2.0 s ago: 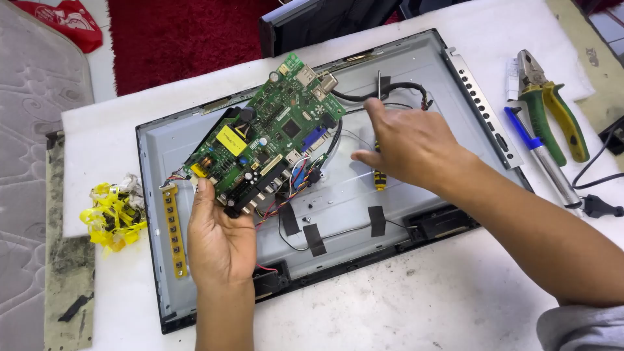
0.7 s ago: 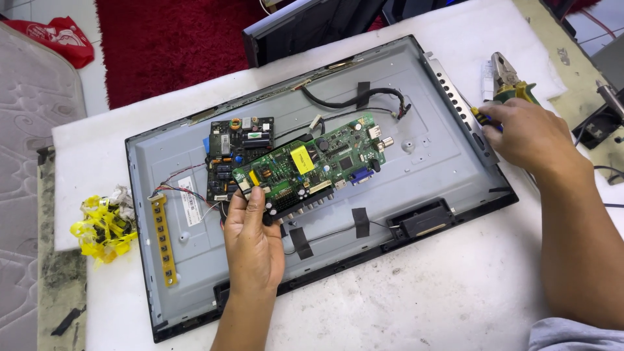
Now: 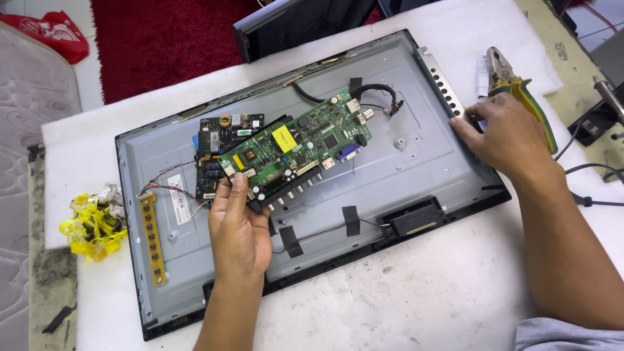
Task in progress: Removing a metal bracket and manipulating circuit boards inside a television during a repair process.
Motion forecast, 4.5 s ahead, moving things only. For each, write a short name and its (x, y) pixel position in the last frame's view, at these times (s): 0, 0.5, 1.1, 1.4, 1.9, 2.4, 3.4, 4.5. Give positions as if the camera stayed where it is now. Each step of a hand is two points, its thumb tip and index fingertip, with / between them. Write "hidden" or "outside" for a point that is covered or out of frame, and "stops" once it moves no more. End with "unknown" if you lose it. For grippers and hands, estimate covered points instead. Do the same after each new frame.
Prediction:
green circuit board: (294, 149) (341, 126) (340, 120) (342, 118) stops
perforated silver metal bracket: (449, 99) (449, 96) (471, 70) (469, 76) (405, 158) (376, 146) (358, 163) (384, 102)
left hand: (240, 176)/(238, 172) (290, 132)/(292, 136) (293, 125)/(298, 130) (297, 128)/(278, 112) (321, 150)/(291, 100) (291, 180)/(288, 163) (278, 194)/(271, 169) (384, 237)/(364, 207)
right hand: (451, 120)/(468, 113) (449, 120)/(461, 112) (480, 104)/(481, 112) (480, 102)/(480, 108) (441, 162)/(435, 165) (486, 86)/(411, 116) (389, 153)/(378, 143) (396, 165)/(388, 123)

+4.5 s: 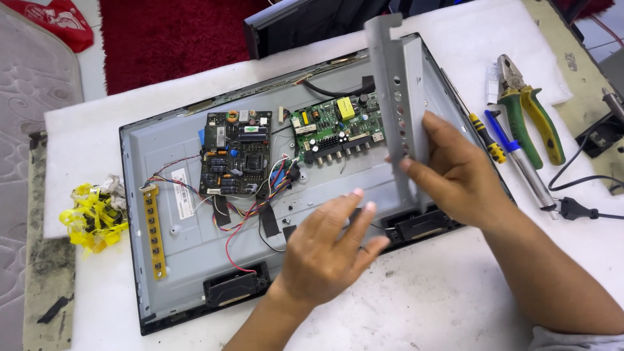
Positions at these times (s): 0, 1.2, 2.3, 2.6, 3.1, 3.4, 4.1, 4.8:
perforated silver metal bracket: (398, 102) (354, 176) (350, 173) (348, 175) (346, 176) (346, 177) (352, 173) (354, 173)
left hand: (390, 240)/(371, 209) (295, 199)/(297, 184) (285, 198)/(289, 186) (287, 209)/(284, 190) (287, 214)/(277, 197) (288, 211)/(277, 197) (288, 212)/(277, 195) (277, 200)/(278, 196)
right hand: (404, 167)/(398, 124) (388, 168)/(369, 152) (394, 164)/(388, 146) (387, 167)/(382, 150) (381, 169)/(375, 153) (380, 169)/(374, 152) (419, 145)/(412, 122) (427, 152)/(421, 144)

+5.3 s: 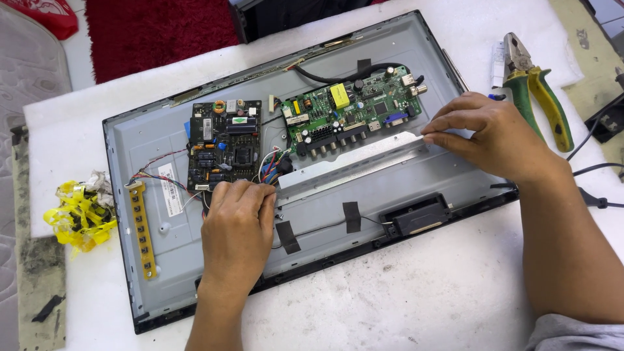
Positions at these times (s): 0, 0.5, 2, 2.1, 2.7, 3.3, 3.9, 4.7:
yellow and black screwdriver: (457, 74) (457, 74) (564, 12) (546, 26) (405, 139) (390, 158) (387, 162) (379, 139)
left hand: (270, 195)/(272, 192) (270, 196)/(272, 193) (279, 222)/(276, 216) (278, 222)/(277, 216) (275, 215)/(273, 217) (284, 200)/(288, 192) (286, 203)/(287, 189) (284, 198)/(269, 168)
right hand: (430, 142)/(423, 133) (501, 86)/(503, 79) (568, 57)/(557, 58) unknown

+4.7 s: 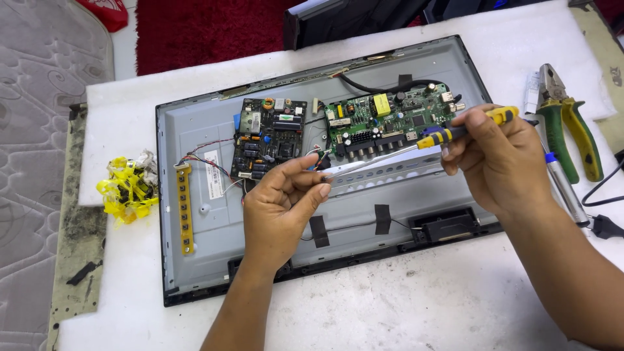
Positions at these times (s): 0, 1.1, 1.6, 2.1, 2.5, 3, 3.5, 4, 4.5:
yellow and black screwdriver: (426, 142) (558, 134) (556, 144) (552, 146) (544, 144) (541, 145) (520, 140) (512, 132) (507, 131)
left hand: (327, 190)/(316, 160) (337, 184)/(342, 172) (333, 186)/(344, 167) stops
right hand: (475, 112)/(458, 124) outside/(612, 113) outside/(617, 121) outside/(613, 120) (601, 109)/(605, 115) (597, 109)/(598, 116) (542, 119)/(552, 112) (526, 102)/(514, 102) (527, 115)/(522, 110)

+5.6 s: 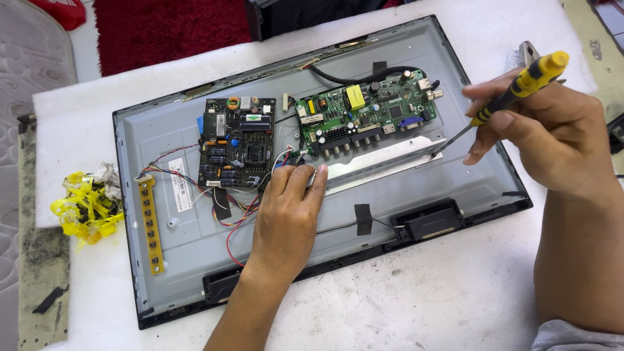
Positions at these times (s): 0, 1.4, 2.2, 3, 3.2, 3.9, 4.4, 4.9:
yellow and black screwdriver: (484, 116) (497, 122) (489, 132) (486, 126) (486, 119) (485, 124) (483, 134) (495, 124)
left hand: (315, 186)/(323, 168) (311, 185)/(323, 167) (312, 185)/(322, 167) (313, 185)/(323, 168) (312, 185)/(322, 167) (311, 185)/(322, 168) (311, 186)/(322, 168) (276, 200)/(275, 186)
right hand: (490, 119)/(476, 92) (500, 108)/(526, 60) (524, 114)/(549, 86) (532, 102)/(544, 77) (564, 89)/(522, 65) (537, 106)/(518, 83) (518, 127)/(538, 93) (549, 94)/(560, 51)

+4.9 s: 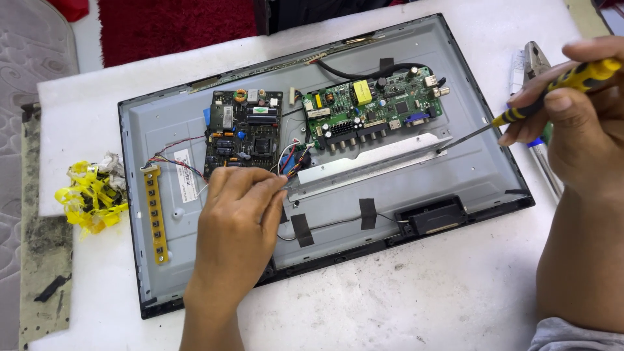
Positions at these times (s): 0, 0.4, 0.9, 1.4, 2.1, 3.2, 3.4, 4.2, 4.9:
yellow and black screwdriver: (503, 119) (505, 122) (502, 129) (530, 116) (441, 132) (436, 149) (436, 155) (415, 145) (390, 158)
left hand: (283, 191)/(283, 176) (300, 206)/(293, 206) (299, 202)/(291, 214) (292, 198)/(291, 210) (323, 189)/(327, 180) (320, 192)/(326, 179) (313, 190)/(316, 173) (295, 185)/(298, 177) (297, 184)/(299, 179)
right hand: (559, 90)/(571, 47) (547, 85)/(574, 74) (538, 94)/(564, 90) (614, 80)/(603, 67) (532, 91)/(510, 87) (532, 126)/(520, 108) (538, 137)/(527, 120) (497, 118)/(487, 107) (456, 137)/(453, 123)

